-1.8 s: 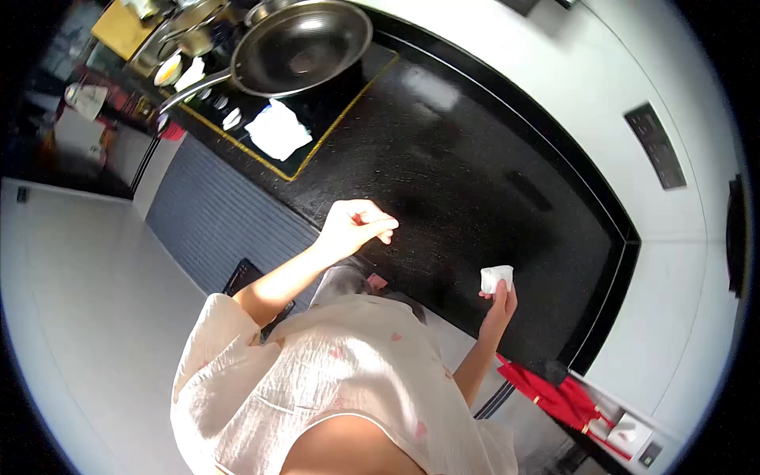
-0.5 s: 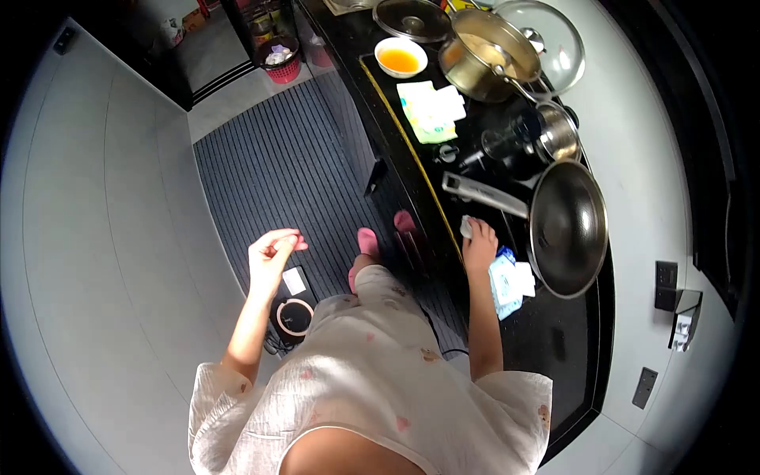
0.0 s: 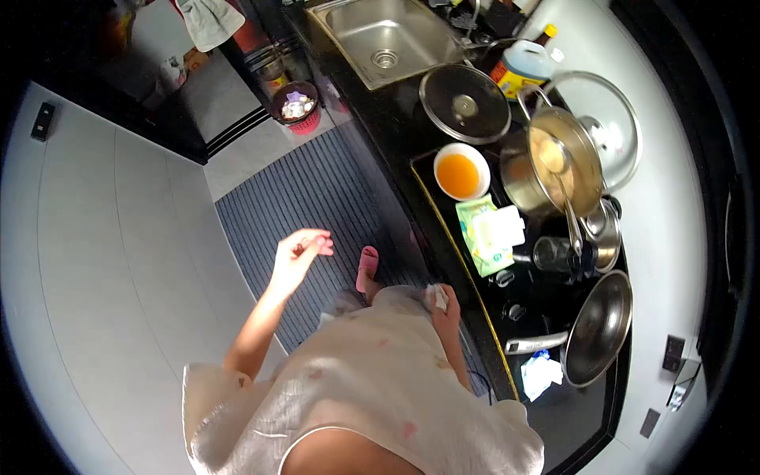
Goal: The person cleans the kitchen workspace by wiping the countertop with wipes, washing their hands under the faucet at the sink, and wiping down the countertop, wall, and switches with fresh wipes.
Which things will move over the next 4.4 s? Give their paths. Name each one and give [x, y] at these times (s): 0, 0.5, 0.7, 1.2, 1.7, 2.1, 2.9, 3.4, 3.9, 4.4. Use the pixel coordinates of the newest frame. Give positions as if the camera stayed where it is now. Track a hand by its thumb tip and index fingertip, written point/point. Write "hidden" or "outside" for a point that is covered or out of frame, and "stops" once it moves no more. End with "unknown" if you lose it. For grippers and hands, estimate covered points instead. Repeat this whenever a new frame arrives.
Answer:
crumpled white wipe: [438, 297] [301, 97] [271, 58] hidden hidden hidden hidden hidden hidden hidden
left hand: [319, 238]/[327, 234] [225, 113]/[229, 110] [195, 80]/[200, 79] [245, 26]/[249, 26] [310, 4]/[314, 5] [395, 19]/[396, 24] [391, 41]/[388, 43] [387, 44]/[385, 45] [382, 30]/[387, 33] [373, 39]/[382, 39]
right hand: [435, 298]/[436, 290] [299, 103]/[303, 88] [266, 63]/[279, 52] [377, 24]/[377, 25] [448, 22]/[455, 23] [421, 13]/[429, 14] [428, 3]/[434, 3] [432, 2]/[437, 3] [405, 2]/[406, 3] [308, 47]/[313, 50]

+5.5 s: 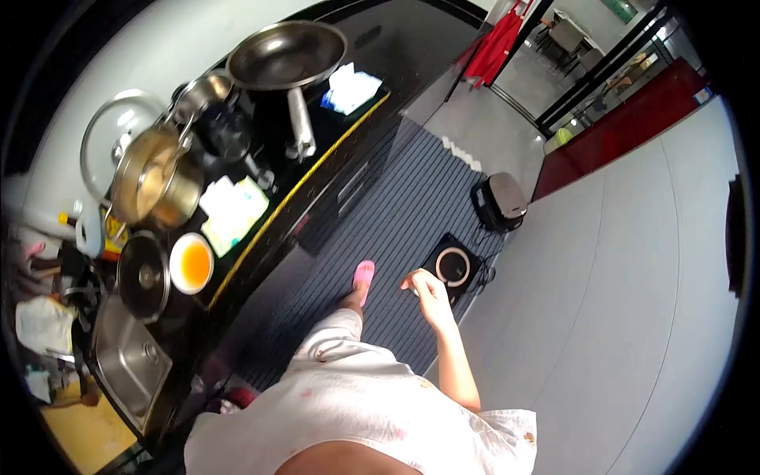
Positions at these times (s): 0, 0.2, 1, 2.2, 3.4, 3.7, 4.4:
left hand: [204, 406]/[206, 412] [256, 365]/[257, 372] [396, 247]/[394, 257] [454, 127]/[451, 131] [373, 84]/[368, 89] [356, 84]/[350, 88] [344, 99]/[343, 100]
right hand: [413, 278]/[408, 288] [457, 198]/[455, 202] [509, 84]/[505, 84] [474, 40]/[473, 44] [439, 47]/[439, 51] [427, 45]/[426, 49] [350, 93]/[353, 93]

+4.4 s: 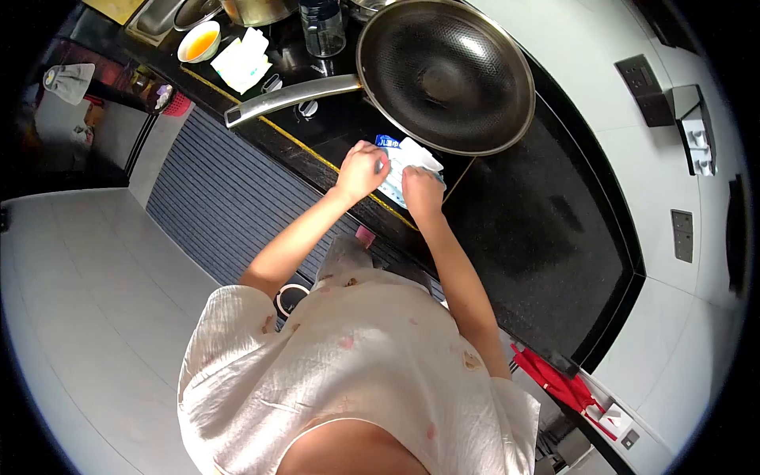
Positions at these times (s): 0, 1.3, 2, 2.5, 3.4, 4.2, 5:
white wet wipe: hidden hidden hidden hidden [420, 156] [435, 235] [511, 303]
white wet wipe: hidden [416, 150] [422, 250] [413, 218] [411, 213] [443, 274] [503, 334]
left hand: [385, 164]/[382, 162] [392, 185]/[392, 165] [401, 191]/[396, 164] [399, 187]/[396, 164] [403, 195]/[395, 164] [423, 231]/[430, 227] [497, 286]/[499, 279]
right hand: [408, 175]/[410, 179] [402, 178]/[404, 177] [434, 213]/[429, 213] [408, 179]/[410, 179] [409, 182]/[406, 181] [462, 236]/[457, 241] [516, 304]/[515, 295]

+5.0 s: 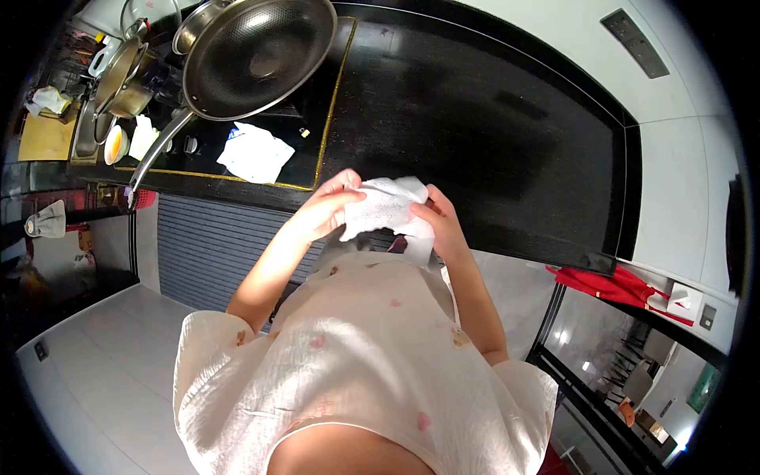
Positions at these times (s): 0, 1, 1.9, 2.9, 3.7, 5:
white wet wipe: [382, 205] [463, 213] [472, 219] [450, 211] [412, 184] [412, 184]
white wet wipe: [418, 248] [486, 252] [501, 252] [483, 244] [496, 221] [459, 248]
left hand: [362, 195]/[357, 187] [466, 226]/[479, 192] [456, 231]/[462, 189] [429, 225]/[430, 184] [485, 225]/[490, 209] [463, 240]/[460, 229]
right hand: [411, 206]/[409, 197] [489, 222]/[469, 217] [516, 204]/[509, 195] [493, 188]/[486, 188] [512, 216]/[519, 175] [481, 241]/[474, 238]

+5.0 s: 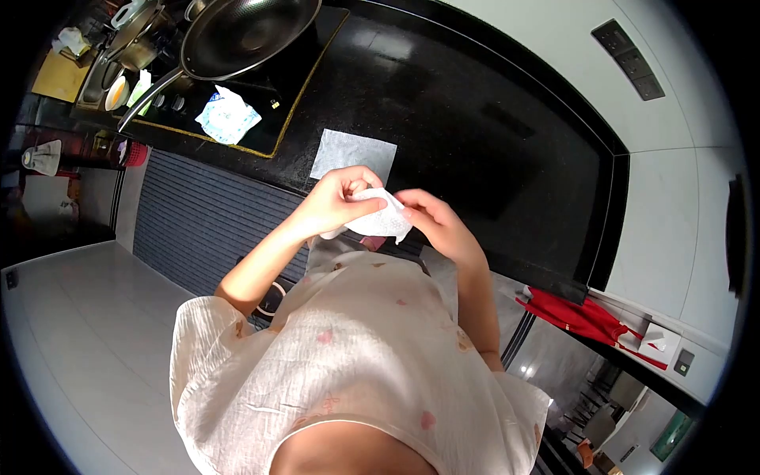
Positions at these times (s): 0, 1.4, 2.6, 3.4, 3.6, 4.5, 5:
white wet wipe: [354, 157] [354, 157] [350, 148] [251, 163] [196, 178] [408, 211] [578, 293]
white wet wipe: [379, 215] [352, 217] [355, 155] [251, 165] [197, 179] [405, 213] [575, 294]
left hand: [382, 206]/[382, 195] [328, 237]/[337, 217] [357, 168]/[366, 141] [210, 152]/[225, 125] [194, 167]/[194, 136] [423, 230]/[433, 207] [570, 287]/[577, 289]
right hand: [404, 212]/[399, 209] [384, 215]/[377, 209] [405, 175]/[413, 155] [441, 203]/[438, 193] [436, 201]/[431, 191] [515, 247]/[511, 239] [591, 333]/[590, 325]

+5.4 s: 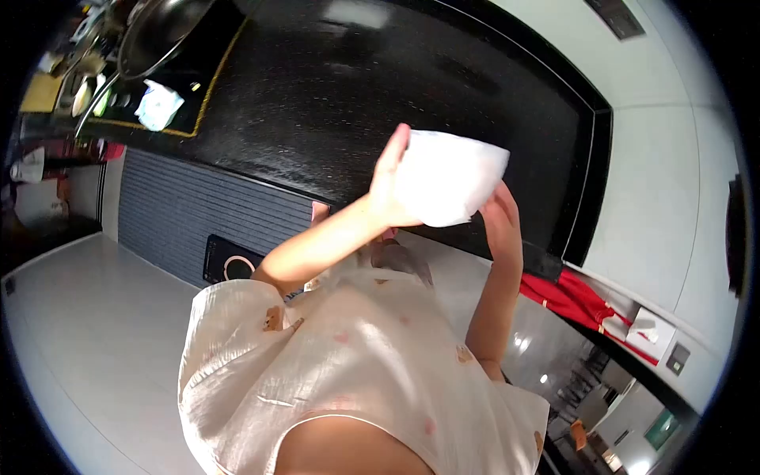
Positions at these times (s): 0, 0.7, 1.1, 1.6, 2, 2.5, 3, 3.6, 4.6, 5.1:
white wet wipe: [449, 177] [235, 107] [238, 106] [260, 112] [254, 121] [261, 146] [262, 150] [223, 150] [311, 141] [341, 160]
white wet wipe: [449, 177] [235, 107] [238, 106] [260, 112] [254, 121] [261, 146] [262, 150] [223, 150] [311, 141] [341, 160]
left hand: [403, 123]/[473, 142] [198, 96]/[243, 67] [197, 103]/[239, 66] [217, 109]/[259, 71] [228, 117]/[267, 90] [246, 113]/[288, 110] [222, 117]/[288, 118] [214, 147]/[237, 131] [316, 154]/[328, 131] [341, 157]/[354, 138]
right hand: [484, 203]/[479, 179] [275, 95]/[268, 94] [283, 143]/[294, 120] [307, 149]/[312, 138] [288, 158]/[283, 156] [286, 131]/[256, 136] [276, 135]/[274, 122] [233, 138]/[237, 110] [403, 161]/[402, 155] [419, 167]/[415, 161]

